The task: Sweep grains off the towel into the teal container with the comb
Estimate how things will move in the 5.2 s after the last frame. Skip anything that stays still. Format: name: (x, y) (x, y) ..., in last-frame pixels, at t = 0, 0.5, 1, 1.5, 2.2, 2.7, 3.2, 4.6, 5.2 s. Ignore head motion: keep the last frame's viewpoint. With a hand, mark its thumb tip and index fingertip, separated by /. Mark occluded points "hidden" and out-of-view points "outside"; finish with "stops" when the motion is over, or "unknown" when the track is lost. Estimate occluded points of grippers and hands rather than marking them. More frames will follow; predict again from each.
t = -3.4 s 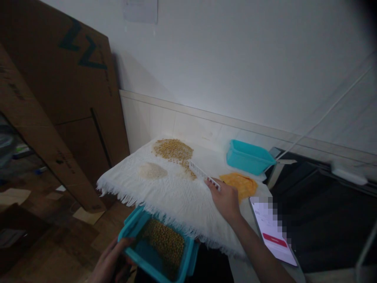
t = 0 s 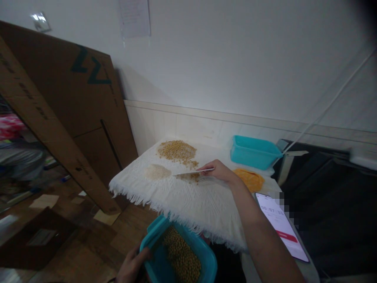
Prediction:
teal container with latches: (178, 252) (177, 250) (176, 251) (177, 250) (174, 254) (177, 258) (180, 263) (176, 257) (175, 251)
white plastic comb scraper: (194, 172) (194, 173) (199, 170) (204, 167) (198, 178) (195, 182) (209, 173) (229, 210) (230, 216)
small batch of yellow grains: (191, 178) (190, 180) (190, 179) (190, 179) (192, 181) (192, 184) (192, 187) stops

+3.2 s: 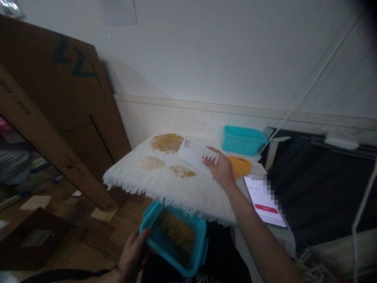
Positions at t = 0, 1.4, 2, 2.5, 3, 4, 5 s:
teal container with latches: (174, 237) (170, 233) (168, 229) (166, 228) stops
white plastic comb scraper: (198, 157) (216, 188) (217, 193) (214, 195) (212, 194) (222, 196) (193, 194)
left hand: (153, 226)/(152, 236) (149, 221)/(147, 230) (147, 218)/(145, 229) (145, 217)/(142, 227) (144, 216)/(142, 227) stops
right hand: (205, 161)/(207, 149) (221, 188)/(231, 179) (224, 188)/(233, 184) (222, 189)/(230, 183) (221, 189)/(229, 182) (227, 190)/(238, 185) (203, 203)/(199, 195)

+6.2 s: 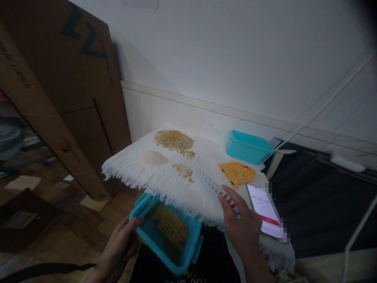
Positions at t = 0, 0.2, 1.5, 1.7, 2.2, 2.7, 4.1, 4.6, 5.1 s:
white plastic comb scraper: (214, 189) (214, 190) (188, 204) (201, 195) (205, 184) (203, 183) (214, 181) (210, 187) (208, 191)
right hand: (224, 196)/(221, 188) (223, 198)/(220, 190) (208, 211)/(201, 206) (214, 200)/(211, 193) (215, 188)/(210, 181) (214, 190)/(208, 184) (223, 188)/(222, 182) (218, 193)/(215, 187) (218, 197)/(215, 191)

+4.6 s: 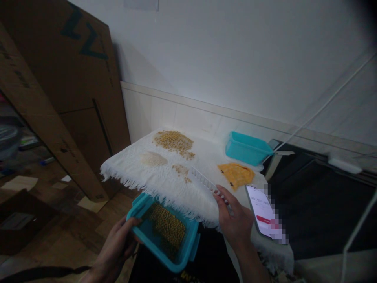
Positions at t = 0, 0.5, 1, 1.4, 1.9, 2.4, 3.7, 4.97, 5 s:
white plastic comb scraper: (210, 188) (208, 192) (199, 189) (185, 204) (208, 183) (201, 184) (180, 188) (211, 185) (211, 184)
right hand: (218, 195)/(215, 188) (218, 199)/(215, 192) (211, 197)/(203, 190) (205, 210)/(198, 203) (218, 189)/(213, 183) (210, 191)/(205, 184) (191, 194)/(185, 188) (218, 191)/(216, 182) (219, 191)/(217, 183)

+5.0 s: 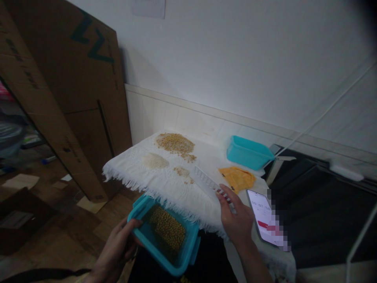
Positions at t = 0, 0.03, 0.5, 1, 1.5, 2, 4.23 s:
white plastic comb scraper: (213, 188) (213, 187) (210, 189) (203, 188) (203, 187) (198, 191) (183, 171)
small batch of yellow grains: (184, 175) (184, 175) (182, 175) (180, 174) (180, 174) (182, 176) (173, 177)
right hand: (220, 194)/(218, 186) (221, 194)/(219, 186) (217, 196)/(215, 189) (214, 195)/(210, 188) (213, 193)/(209, 186) (208, 197)/(203, 191) (192, 177)/(188, 170)

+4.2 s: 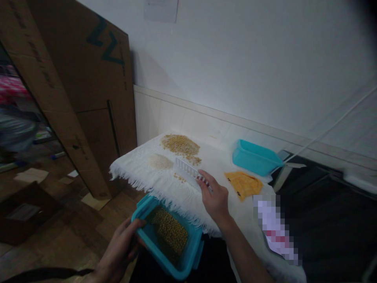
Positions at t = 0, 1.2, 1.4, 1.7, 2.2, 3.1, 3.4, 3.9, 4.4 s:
teal container with latches: hidden hidden (167, 234) (167, 233) (166, 233) (164, 231) (161, 229) (159, 227) (155, 224)
white plastic comb scraper: (191, 173) (187, 179) (187, 179) (188, 182) (199, 193) (194, 191) (191, 186) (188, 190) (176, 196)
small batch of yellow grains: (180, 178) (175, 182) (176, 183) (175, 184) (175, 184) (171, 183) (169, 183) (166, 185) hidden
right hand: (201, 180)/(197, 172) (197, 186)/(193, 178) (197, 187)/(192, 179) (200, 188)/(195, 181) (209, 200)/(206, 193) (204, 198)/(202, 191) (200, 190)/(196, 183) (199, 194)/(195, 188) (193, 198)/(187, 192)

